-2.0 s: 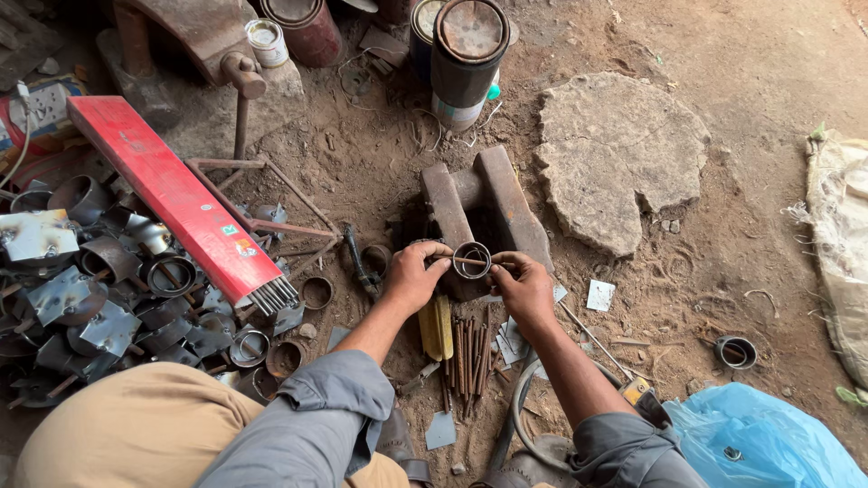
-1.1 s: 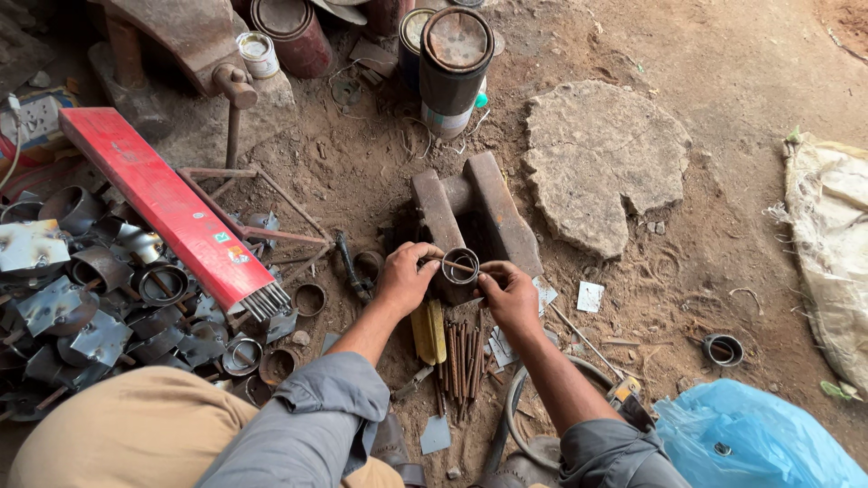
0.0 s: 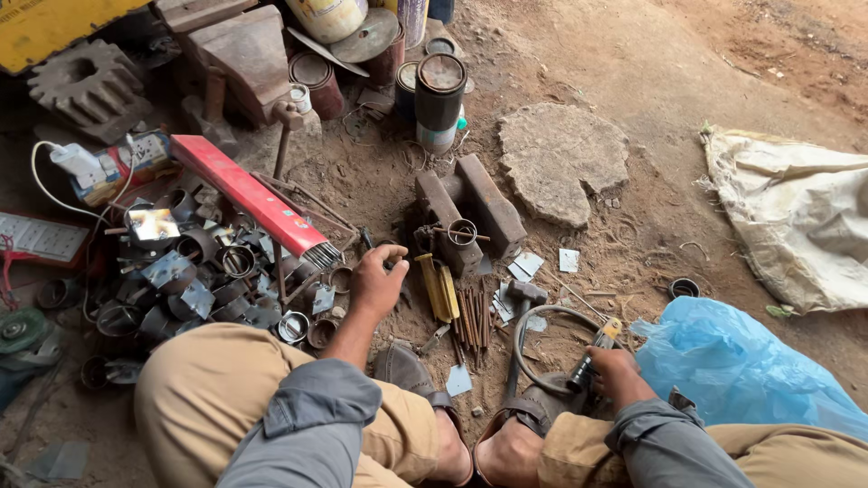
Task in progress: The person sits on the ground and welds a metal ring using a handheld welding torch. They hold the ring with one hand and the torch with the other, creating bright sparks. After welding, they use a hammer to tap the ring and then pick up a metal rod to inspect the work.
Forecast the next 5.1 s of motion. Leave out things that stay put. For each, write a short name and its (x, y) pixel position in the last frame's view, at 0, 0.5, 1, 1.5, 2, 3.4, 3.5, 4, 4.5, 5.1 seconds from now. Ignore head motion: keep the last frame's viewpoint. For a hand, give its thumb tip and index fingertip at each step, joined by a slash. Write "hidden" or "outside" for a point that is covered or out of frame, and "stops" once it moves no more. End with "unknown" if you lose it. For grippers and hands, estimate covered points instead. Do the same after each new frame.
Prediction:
yellow and black welding electrode holder: (594, 354) (612, 330) (624, 287) (606, 270) (602, 267) (605, 270) (606, 270) (606, 270) (605, 271) (570, 283)
left hand: (409, 259)/(406, 245) (426, 261)/(424, 250) (439, 267)/(441, 268) (433, 242)/(427, 225) (442, 227)/(441, 219) (441, 224)/(442, 222) (441, 224)/(442, 221) (441, 223)/(443, 221) (440, 228)/(440, 214) (461, 247)/(460, 230)
right hand: (583, 336)/(592, 346) (609, 293)/(604, 305) (635, 281)/(624, 277) (609, 259)/(596, 260) (605, 259)/(596, 258) (607, 260)/(601, 261) (607, 260)/(601, 261) (607, 261)/(603, 264) (607, 260)/(602, 265) (544, 291)/(565, 296)

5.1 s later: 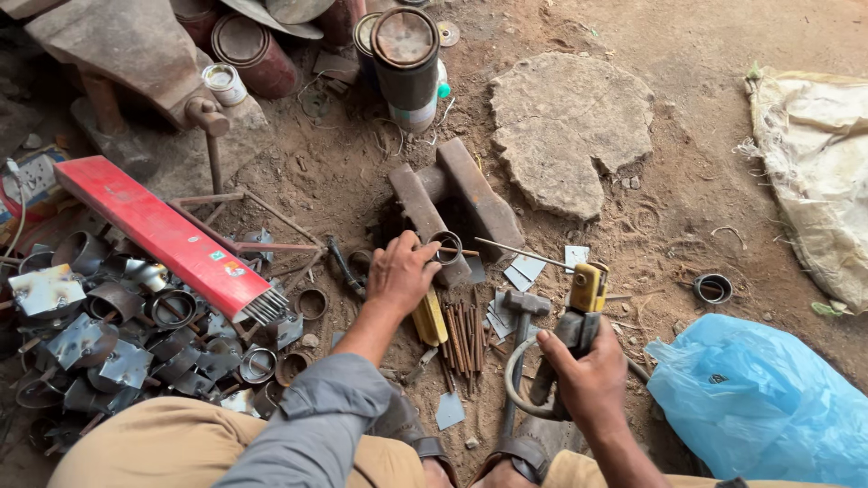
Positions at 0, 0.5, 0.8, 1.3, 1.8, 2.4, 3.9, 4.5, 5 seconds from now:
yellow and black welding electrode holder: (574, 331) (574, 324) (573, 319) (577, 314) (577, 311) (582, 308) (585, 309) (571, 313) (570, 314)
right hand: (542, 334)/(568, 336) (542, 328)/(560, 326) (545, 323)/(561, 321) (550, 317)/(565, 314) (548, 312)/(563, 308) (551, 312)/(571, 311) (556, 312)/(576, 312) (541, 317)/(556, 314) (543, 321)/(559, 310)

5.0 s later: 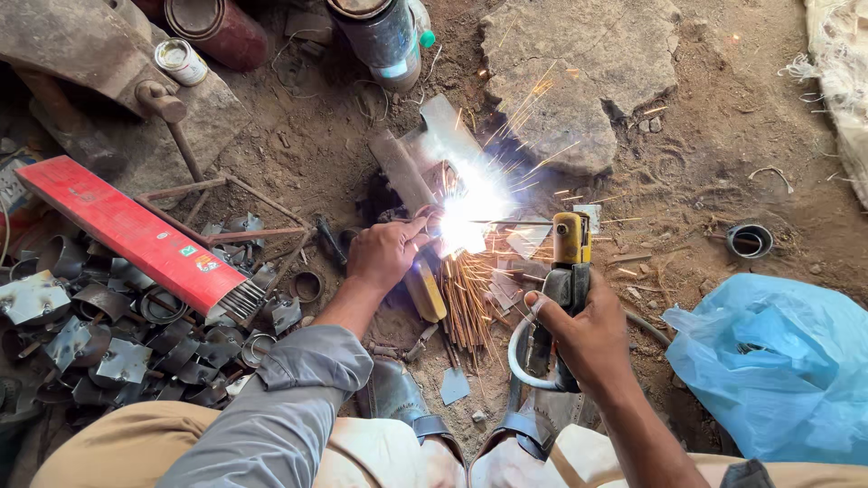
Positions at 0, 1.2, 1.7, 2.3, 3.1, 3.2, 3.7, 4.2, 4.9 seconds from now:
yellow and black welding electrode holder: (566, 287) (572, 287) (572, 287) (569, 289) (611, 279) (612, 276) (607, 278) (594, 284) (565, 303)
left hand: (427, 236)/(425, 219) (428, 238)/(424, 219) (427, 239)/(424, 220) (428, 237)/(425, 220) (425, 250)/(427, 192) (425, 244)/(435, 189) (424, 209)/(405, 219) (418, 225)/(423, 236) (425, 233)/(426, 241)
right hand: (534, 298)/(554, 283) (538, 296)/(559, 286) (537, 298)/(558, 287) (536, 304)/(558, 295) (571, 281)/(593, 272) (570, 279)/(592, 269) (568, 283)/(592, 276) (555, 291)/(578, 284) (529, 313)/(552, 311)

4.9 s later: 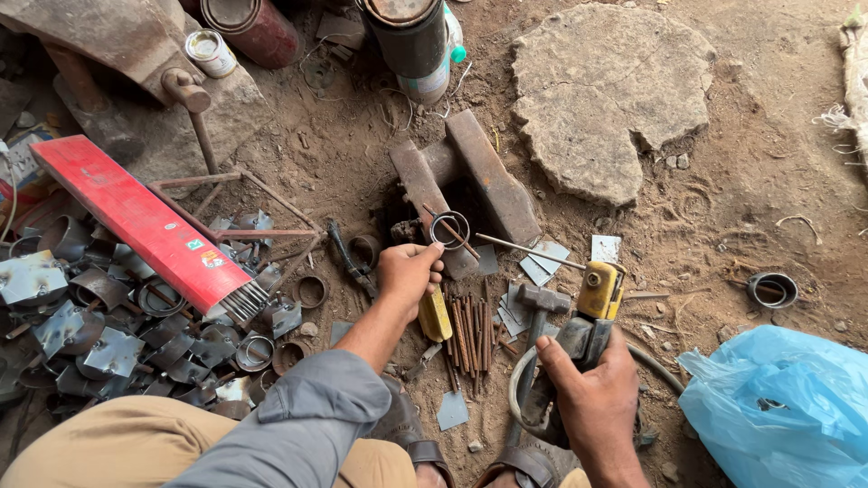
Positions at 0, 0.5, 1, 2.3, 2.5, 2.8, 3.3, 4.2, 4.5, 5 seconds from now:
yellow and black welding electrode holder: (582, 339) (580, 340) (593, 333) (567, 320) (569, 327) (570, 329) (579, 338) (576, 341) (575, 341) (589, 342)
right hand: (543, 345)/(567, 345) (543, 342)/(565, 339) (545, 340)/(572, 335) (530, 331)/(563, 297) (533, 337)/(563, 303) (536, 333)/(572, 308) (543, 341)/(564, 341) (540, 340)/(556, 335) (539, 339)/(555, 334) (552, 339)/(567, 341)

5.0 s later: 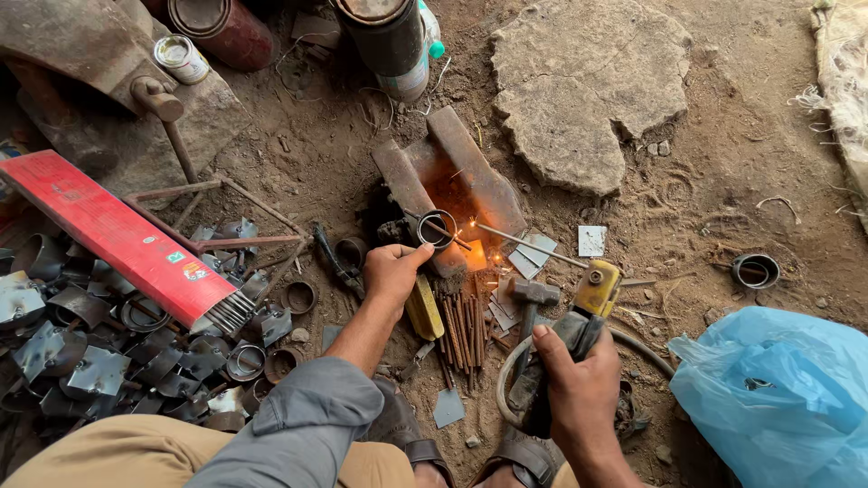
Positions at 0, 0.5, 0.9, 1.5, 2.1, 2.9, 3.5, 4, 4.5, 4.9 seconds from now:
left hand: (430, 245)/(423, 261) (431, 243)/(424, 261) (430, 243)/(423, 259) (431, 243)/(425, 257) (429, 244)/(424, 256) (424, 247)/(420, 258) (416, 246)/(416, 257) (409, 243)/(410, 249) stops
right hand: (541, 333)/(556, 334) (528, 334)/(542, 321) (536, 334)/(550, 332) (534, 333)/(546, 329) (529, 333)/(542, 331) (536, 327)/(550, 323) (531, 329)/(542, 326) (532, 331)/(545, 326) (541, 326)/(557, 327) (535, 329)/(549, 327)

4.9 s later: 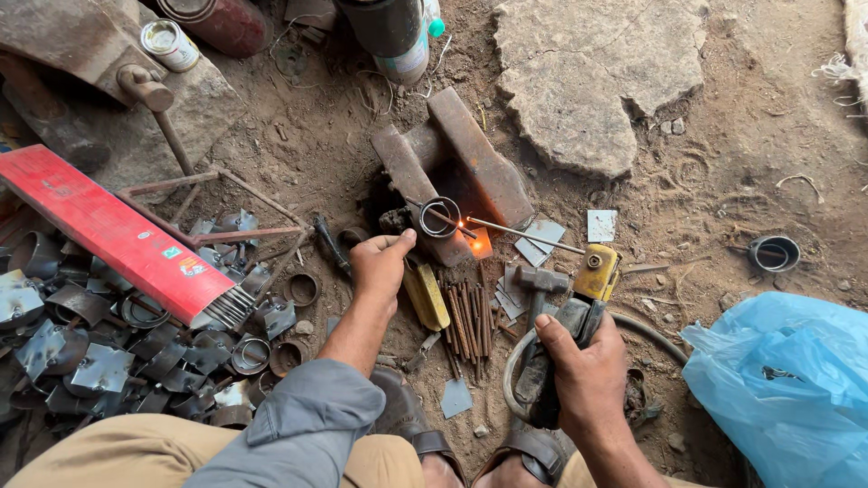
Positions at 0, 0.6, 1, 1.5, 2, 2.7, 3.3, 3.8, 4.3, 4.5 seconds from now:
metal ring with cross rod: (439, 217) (439, 217) (439, 217) (439, 217) (439, 217) (441, 217) (442, 235) (451, 235) (671, 227) (820, 379)
yellow and black welding electrode holder: (578, 319) (571, 319) (570, 319) (602, 317) (607, 316) (623, 313) (685, 327) (687, 328) (774, 341) (755, 336)
left hand: (413, 229)/(412, 240) (412, 231)/(413, 241) (412, 229)/(411, 239) (411, 230)/(411, 238) (412, 230)/(412, 239) (431, 224)/(426, 236) (437, 217)/(434, 233) (442, 195)/(438, 216) (433, 148)/(417, 179) (220, 197)/(225, 256)
right hand: (543, 320)/(557, 318) (539, 321)/(552, 320) (541, 321)/(555, 317) (571, 312)/(586, 312) (582, 307)/(590, 304) (601, 296)/(605, 300) (690, 298)/(687, 298) (688, 299)/(685, 300) (788, 310)/(771, 311) (762, 308)/(752, 311)

